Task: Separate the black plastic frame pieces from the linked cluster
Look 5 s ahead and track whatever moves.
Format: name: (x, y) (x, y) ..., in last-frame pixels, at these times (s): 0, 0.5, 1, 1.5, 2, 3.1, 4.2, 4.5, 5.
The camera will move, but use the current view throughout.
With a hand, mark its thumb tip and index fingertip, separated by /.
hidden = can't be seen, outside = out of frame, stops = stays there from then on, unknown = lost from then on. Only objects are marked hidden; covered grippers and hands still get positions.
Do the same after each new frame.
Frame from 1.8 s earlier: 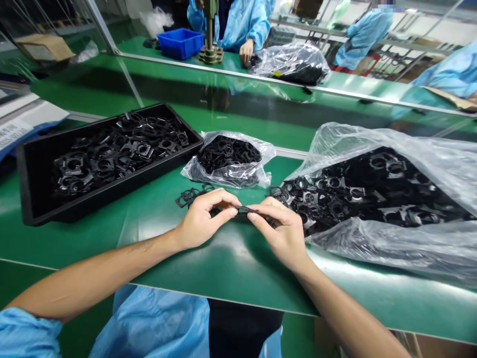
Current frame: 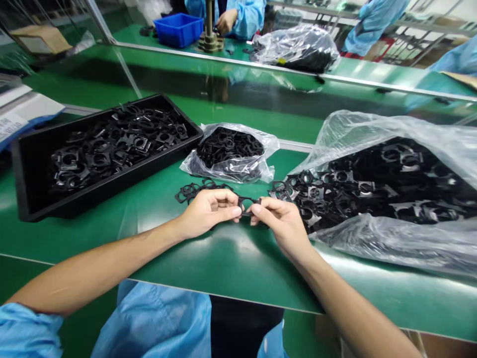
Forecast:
right hand: (247, 203)/(253, 222) (245, 209)/(246, 211) (249, 208)/(251, 206) (246, 205)/(249, 206) (244, 209)/(242, 201) (247, 206)/(246, 214) (247, 205)/(250, 217) stops

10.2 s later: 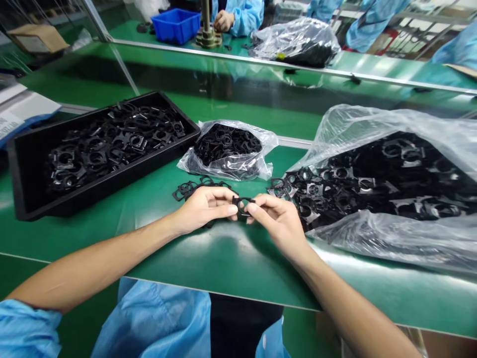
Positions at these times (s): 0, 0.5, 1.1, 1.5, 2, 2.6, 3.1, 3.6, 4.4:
black plastic frame piece: (242, 206) (243, 209) (241, 210) (241, 207) (241, 204) (240, 204) (241, 201) (233, 199) (237, 211)
left hand: (241, 210)/(238, 207) (243, 212)/(240, 206) (241, 208)/(238, 206) (242, 205)/(237, 201) (241, 201)/(236, 198) (241, 201)/(236, 197) (239, 199)/(237, 195) (236, 205)/(239, 192) (236, 207)/(240, 199)
right hand: (245, 205)/(250, 214) (243, 204)/(244, 202) (243, 208)/(245, 206) (244, 203)/(246, 202) (244, 204)/(244, 202) (244, 201)/(244, 197) (245, 202)/(245, 199) (244, 202)/(245, 198) (237, 213)/(239, 210)

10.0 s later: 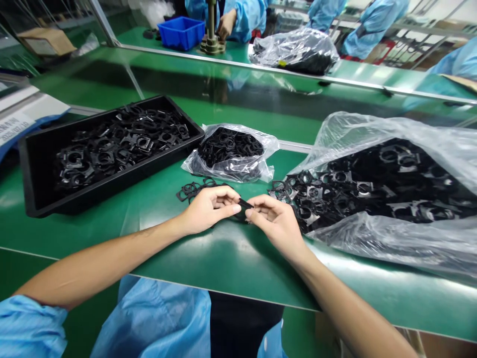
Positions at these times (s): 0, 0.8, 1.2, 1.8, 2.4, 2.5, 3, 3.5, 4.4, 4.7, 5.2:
left hand: (243, 208)/(240, 204) (240, 206)/(242, 200) (238, 204)/(237, 203) (238, 205)/(239, 205) (238, 206)/(239, 206) (239, 206)/(239, 206) (240, 205)/(238, 204) (239, 204)/(240, 200) (239, 205)/(244, 202) (239, 202)/(243, 200) (236, 191)/(238, 189)
right hand: (241, 209)/(244, 208) (242, 208)/(244, 206) (239, 211)/(238, 215) (241, 214)/(238, 219) (241, 215)/(239, 218) (241, 215)/(238, 218) (241, 213)/(236, 217) (243, 207)/(240, 204) (247, 201)/(245, 196) (245, 204)/(245, 200) (250, 198)/(250, 206)

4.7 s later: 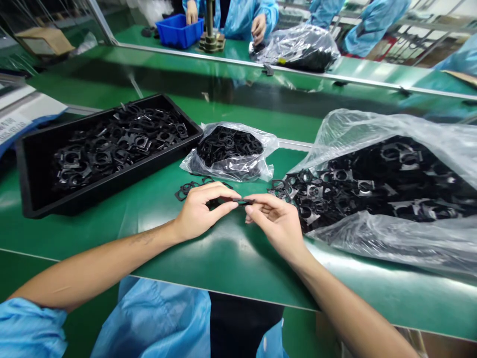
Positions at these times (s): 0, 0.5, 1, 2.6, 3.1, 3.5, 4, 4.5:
black plastic frame piece: hidden hidden (272, 204) (236, 217) (239, 215) (244, 205) (241, 204) (239, 206)
left hand: (238, 201)/(242, 200) (235, 191)/(237, 189) (126, 124)/(132, 120) unknown
right hand: (244, 204)/(244, 199) (249, 198)/(249, 205) (267, 204)/(267, 203) (229, 214)/(233, 216) (234, 223)/(238, 220) (246, 205)/(248, 211) (247, 201)/(245, 204) (243, 202)/(240, 213)

